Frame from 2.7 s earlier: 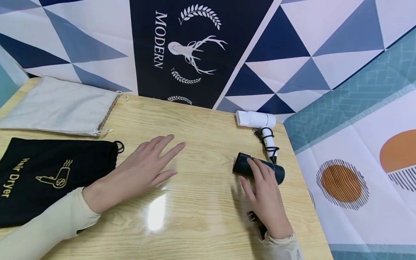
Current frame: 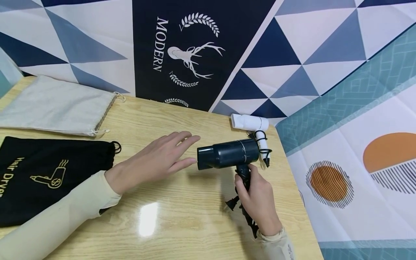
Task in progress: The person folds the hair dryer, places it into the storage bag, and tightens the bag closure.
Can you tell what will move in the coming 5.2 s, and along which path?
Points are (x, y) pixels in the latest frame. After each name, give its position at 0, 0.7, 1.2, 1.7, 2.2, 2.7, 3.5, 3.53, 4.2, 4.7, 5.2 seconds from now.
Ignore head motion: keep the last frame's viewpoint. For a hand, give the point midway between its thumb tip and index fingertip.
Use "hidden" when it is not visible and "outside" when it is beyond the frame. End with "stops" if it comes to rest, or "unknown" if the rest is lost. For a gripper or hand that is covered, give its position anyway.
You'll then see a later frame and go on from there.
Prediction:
dark teal folding hair dryer: (235, 159) (210, 149) (199, 144) (193, 136) (199, 141) (198, 140) (204, 141) (204, 141) (208, 141) (209, 141) (209, 146)
left hand: (204, 148) (201, 149) (199, 144) (191, 131) (196, 138) (196, 134) (200, 137) (200, 137) (201, 136) (201, 138) (203, 143)
right hand: (248, 170) (226, 162) (215, 155) (211, 157) (212, 156) (214, 156) (220, 153) (220, 153) (223, 153) (224, 153) (228, 154)

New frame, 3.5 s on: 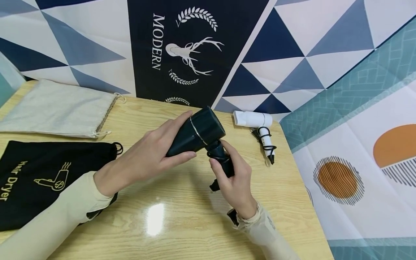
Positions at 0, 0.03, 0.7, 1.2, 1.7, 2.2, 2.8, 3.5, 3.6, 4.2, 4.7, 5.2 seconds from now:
dark teal folding hair dryer: (203, 136) (203, 137) (205, 136) (206, 137) (206, 142) (204, 142) (195, 134) (199, 140) (199, 140) (198, 143) (196, 153) (189, 140)
left hand: (200, 134) (201, 134) (201, 133) (202, 135) (204, 140) (204, 140) (193, 127) (200, 137) (199, 137) (198, 141) (198, 151) (191, 132)
right hand: (222, 150) (223, 150) (225, 150) (227, 150) (230, 151) (229, 152) (226, 151) (231, 147) (232, 147) (231, 151) (224, 158) (227, 152)

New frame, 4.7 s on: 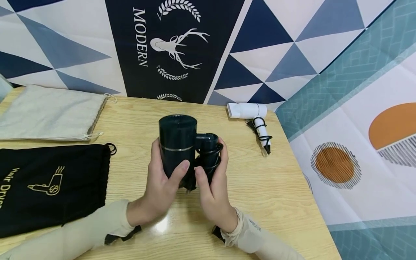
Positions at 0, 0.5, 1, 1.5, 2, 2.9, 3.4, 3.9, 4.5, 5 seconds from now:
dark teal folding hair dryer: (186, 148) (178, 135) (173, 133) (180, 137) (178, 137) (177, 143) (174, 147) (172, 150) (168, 155) (165, 159)
left hand: (188, 146) (179, 127) (175, 124) (183, 130) (177, 134) (136, 157) (115, 171) (113, 179) (108, 176) (99, 175)
right hand: (215, 151) (218, 144) (201, 159) (205, 160) (207, 160) (209, 162) (207, 164) (204, 165) (201, 168) (198, 170)

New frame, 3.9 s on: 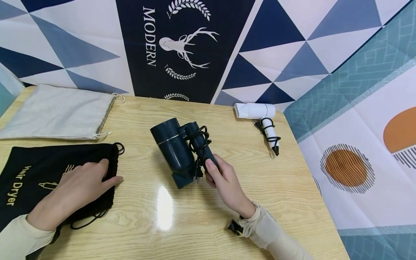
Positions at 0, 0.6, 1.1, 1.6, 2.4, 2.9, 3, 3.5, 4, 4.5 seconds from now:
dark teal folding hair dryer: (181, 150) (177, 155) (173, 159) (162, 168) (136, 176) (139, 177) (138, 178) (133, 182) (126, 183) (118, 183)
left hand: (121, 178) (116, 175) (108, 174) (93, 166) (100, 169) (111, 175) (105, 173) (87, 168) (86, 170) (92, 171)
right hand: (213, 166) (209, 169) (206, 171) (197, 175) (171, 178) (173, 179) (173, 180) (169, 183) (163, 184) (153, 182)

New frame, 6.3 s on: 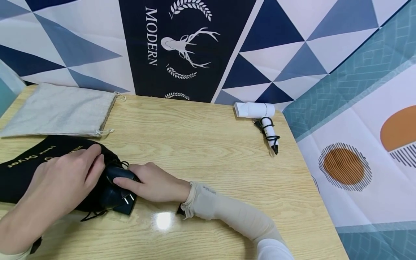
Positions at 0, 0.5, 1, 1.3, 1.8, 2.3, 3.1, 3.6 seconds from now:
black drawstring hair dryer bag: (56, 172) (62, 175) (58, 175) (54, 176) (63, 175) (68, 174) stops
left hand: (106, 160) (112, 170) (115, 173) (113, 172) (118, 172) (120, 175) (127, 187) (119, 215)
right hand: (129, 183) (123, 179) (114, 182) (107, 181) (113, 172) (131, 170) (143, 160) (139, 162)

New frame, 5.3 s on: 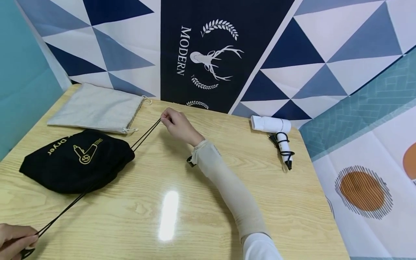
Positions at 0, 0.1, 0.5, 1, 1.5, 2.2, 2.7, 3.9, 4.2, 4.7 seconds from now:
black drawstring hair dryer bag: (79, 162) (78, 162) (77, 159) (86, 157) stops
right hand: (168, 120) (169, 119) (172, 121) (171, 138) (188, 140) (213, 146) (235, 142) (299, 146) (290, 151) (291, 151)

